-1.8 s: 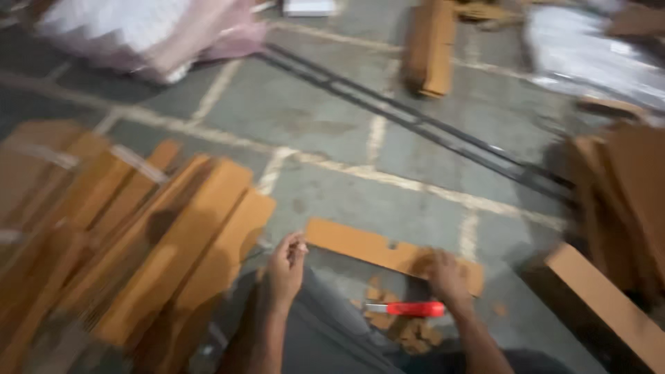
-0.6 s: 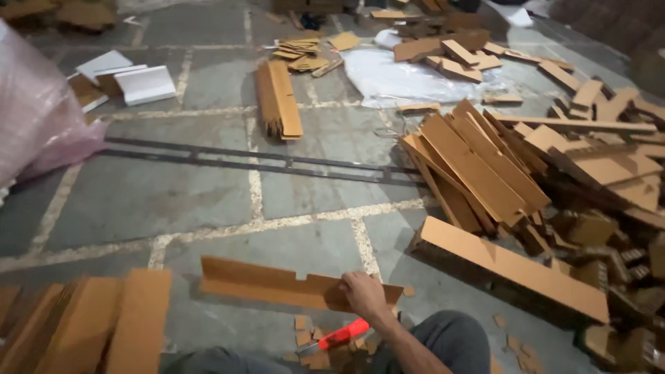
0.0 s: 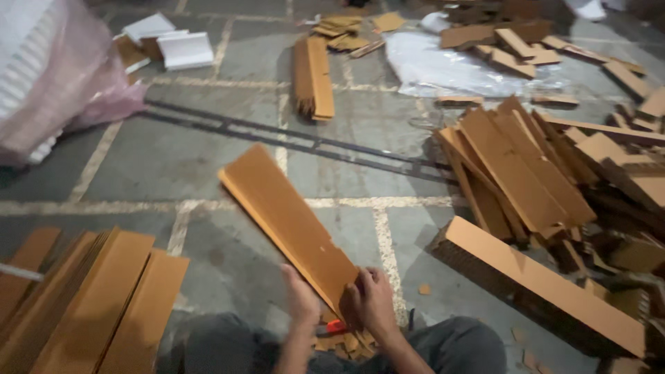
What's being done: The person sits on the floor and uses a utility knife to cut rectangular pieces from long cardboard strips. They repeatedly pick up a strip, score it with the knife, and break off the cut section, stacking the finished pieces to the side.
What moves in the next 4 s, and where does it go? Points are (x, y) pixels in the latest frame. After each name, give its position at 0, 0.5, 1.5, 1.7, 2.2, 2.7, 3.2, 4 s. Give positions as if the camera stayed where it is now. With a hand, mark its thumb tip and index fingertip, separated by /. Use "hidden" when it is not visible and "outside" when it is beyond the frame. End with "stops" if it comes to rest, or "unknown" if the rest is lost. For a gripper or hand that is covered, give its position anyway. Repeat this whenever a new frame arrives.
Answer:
notched cardboard template strip: (299, 239) (318, 264) (323, 275) (322, 281) (323, 274) (326, 273) (326, 274) (321, 274)
folded cardboard strip: (283, 235) (317, 254) (322, 264) stops
left hand: (285, 269)/(302, 253) (193, 273)/(185, 275) (241, 260)/(236, 268) (240, 260)/(234, 267) (241, 259)/(236, 269) (243, 259)/(235, 267) (249, 257)/(230, 266) (310, 268)/(309, 268)
right hand: (354, 284)/(361, 268) (360, 260)/(353, 255) (408, 248)/(407, 253) (404, 248)/(405, 251) (400, 245)/(403, 251) (398, 245)/(402, 248) (396, 245)/(402, 246) (402, 245)/(415, 246)

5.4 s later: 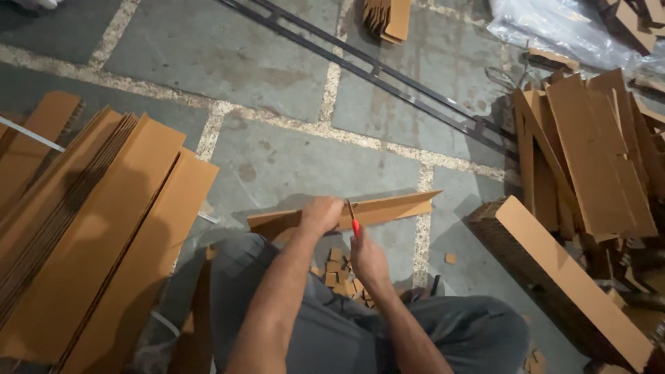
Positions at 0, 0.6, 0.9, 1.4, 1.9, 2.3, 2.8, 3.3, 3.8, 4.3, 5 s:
red utility knife: (355, 226) (354, 229) (346, 215) (354, 254) (363, 234) (364, 232) (362, 232) (362, 232) (354, 217) (361, 234) (397, 279)
notched cardboard template strip: (345, 215) (346, 217) (344, 215) (336, 220) (341, 223) (343, 216) (343, 218) (344, 218) (343, 218) (338, 223) (340, 241)
folded cardboard strip: (347, 206) (347, 207) (346, 206) (339, 211) (343, 214) (345, 207) (345, 209) (345, 207) (344, 209) (340, 214) (344, 232)
left hand: (334, 211)/(336, 211) (337, 211)/(337, 213) (338, 211)/(335, 212) (334, 210)/(337, 207) (344, 211)/(343, 210) (342, 210)/(342, 209) (343, 209)/(344, 210) (343, 210)/(343, 212) (344, 213)/(343, 214) (344, 213)/(345, 213) (344, 235)/(347, 228)
right hand: (353, 239)/(361, 227) (352, 239)/(360, 239) (350, 225)/(352, 223) (353, 260)/(360, 257) (356, 244)/(360, 241) (358, 242)/(366, 237) (357, 243)/(366, 240) (357, 243)/(366, 242) (354, 227)/(360, 227) (360, 238)/(365, 238) (355, 257)/(355, 248)

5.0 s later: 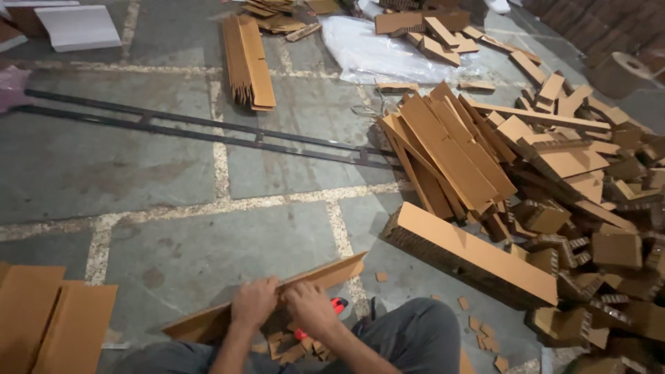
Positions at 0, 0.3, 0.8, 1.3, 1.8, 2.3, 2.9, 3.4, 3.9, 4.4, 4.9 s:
notched cardboard template strip: (272, 299) (276, 300) (281, 292) (270, 270) stops
folded cardboard strip: (272, 289) (276, 287) (275, 257) (304, 213) (336, 230) (326, 246) (238, 266) (215, 287) (235, 253) (429, 141) (442, 152)
left hand: (273, 292)/(274, 283) (269, 311)/(269, 280) (274, 306)/(274, 296) (278, 280)/(281, 274) (302, 289)/(307, 286) (283, 293)/(275, 285) (226, 291)/(228, 285) (216, 299)/(212, 290) (243, 290)/(239, 277) (248, 292)/(239, 279) (225, 297)/(215, 283)
right hand: (291, 307)/(289, 299) (289, 287)/(284, 282) (297, 261)/(290, 260) (314, 281)/(316, 267) (341, 293)/(331, 295) (323, 284)/(324, 283) (309, 326)/(302, 314) (321, 314)/(302, 311) (305, 319)/(305, 310) (486, 188)/(495, 185) (337, 263)/(343, 243)

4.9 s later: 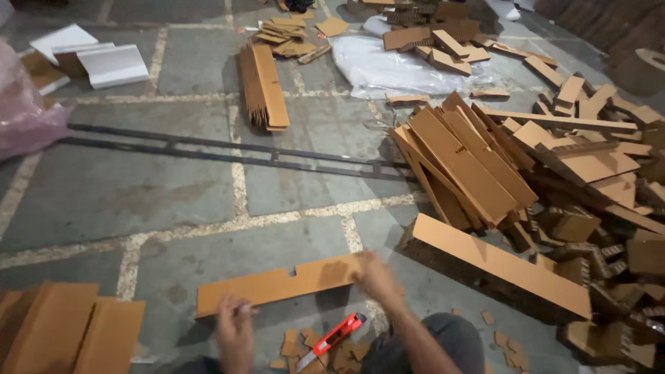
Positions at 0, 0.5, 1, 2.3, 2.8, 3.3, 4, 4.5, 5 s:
red utility knife: (335, 338) (335, 338) (335, 338) (335, 338) (335, 338) (335, 338) (311, 339) (301, 289) (291, 287)
notched cardboard template strip: (286, 283) (298, 278) (299, 291) (284, 288) (288, 289) (293, 287) (290, 287) (288, 279) (286, 278)
folded cardboard strip: (109, 338) (109, 338) outside (264, 277) (280, 273) (284, 272) (280, 277) (276, 271) (272, 268)
left hand: (243, 309)/(234, 295) outside outside (173, 297)/(156, 306) (205, 286)/(187, 290) (208, 290)/(192, 293) (280, 281)/(280, 281) (282, 280)/(281, 279) (280, 274)/(282, 275)
right hand: (352, 274)/(358, 254) (333, 295)/(332, 281) (336, 292)/(337, 271) (330, 272)/(319, 267) (368, 255)/(372, 254) (368, 252)/(371, 253) (333, 333)/(319, 312) (311, 301)/(317, 288) (304, 301)/(309, 289)

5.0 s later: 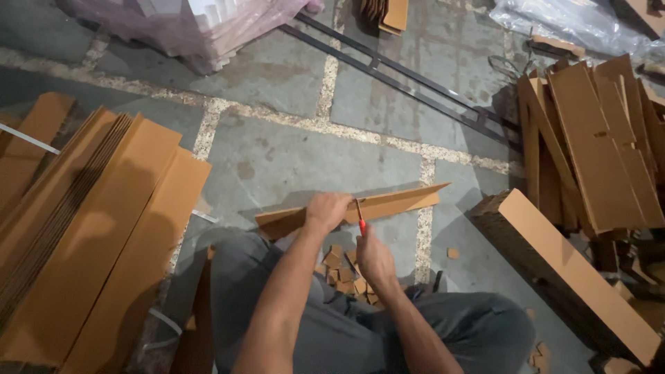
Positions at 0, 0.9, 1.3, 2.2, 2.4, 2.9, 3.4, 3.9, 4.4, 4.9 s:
red utility knife: (363, 226) (373, 241) (367, 222) (361, 204) (370, 214) (363, 258) (372, 263) stops
notched cardboard template strip: (352, 210) (347, 209) (347, 209) (349, 209) (351, 208) (343, 214) (345, 232) (346, 237) (343, 225) (343, 225)
folded cardboard strip: (353, 201) (350, 201) (349, 200) (350, 199) (353, 199) (348, 206) (351, 225) (351, 226) (368, 186) (462, 222)
left hand: (345, 202)/(346, 203) (345, 204)/(346, 201) (346, 200)/(347, 198) (351, 201)/(353, 201) (349, 204)/(351, 203) (352, 210)/(353, 206) (342, 237)/(351, 221) (345, 244)/(348, 233) (372, 241)/(370, 214) (400, 238)/(416, 231)
right hand: (359, 239)/(367, 229) (370, 257)/(378, 252) (362, 234)/(370, 226) (363, 213)/(367, 210) (367, 228)/(374, 225) (366, 271)/(373, 264) (363, 240)/(364, 224) (365, 227)/(362, 221) (405, 247)/(405, 236) (416, 274)/(411, 265)

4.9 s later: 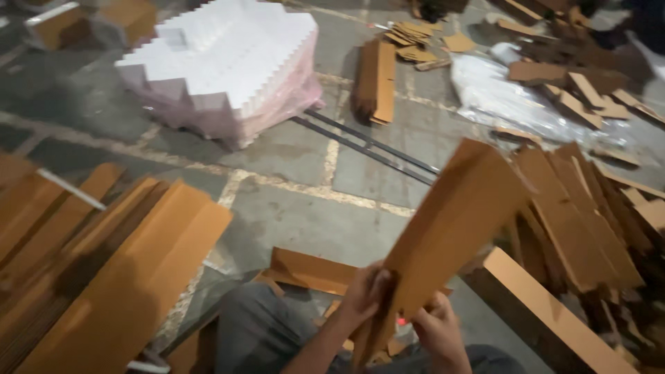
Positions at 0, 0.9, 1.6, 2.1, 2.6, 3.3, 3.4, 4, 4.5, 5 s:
notched cardboard template strip: (343, 278) (343, 278) (343, 278) (358, 280) (353, 278) (355, 271) (358, 273) (353, 276) (358, 263) (405, 191)
folded cardboard strip: (436, 249) (322, 240) (570, 214) (513, 200) hidden hidden hidden hidden hidden hidden
folded cardboard strip: hidden hidden hidden hidden hidden (162, 299) (169, 300) (161, 305) (149, 279) (334, 135)
left hand: (388, 264)/(401, 260) (317, 258)/(311, 252) (333, 268)/(329, 256) (280, 262)/(274, 249) (108, 271)/(74, 268) (145, 286)/(139, 295) (134, 278)/(122, 279) (149, 308)/(140, 288) (139, 272)/(132, 264) (309, 204)/(304, 192)
right hand: (407, 303)/(403, 296) (365, 323)/(367, 309) (602, 270)/(621, 266) (383, 290)/(386, 262) (380, 279)/(383, 267) (380, 275)/(384, 265) (382, 277)/(384, 268) (380, 277)/(383, 267) (387, 269)/(390, 264) (402, 247)/(401, 248)

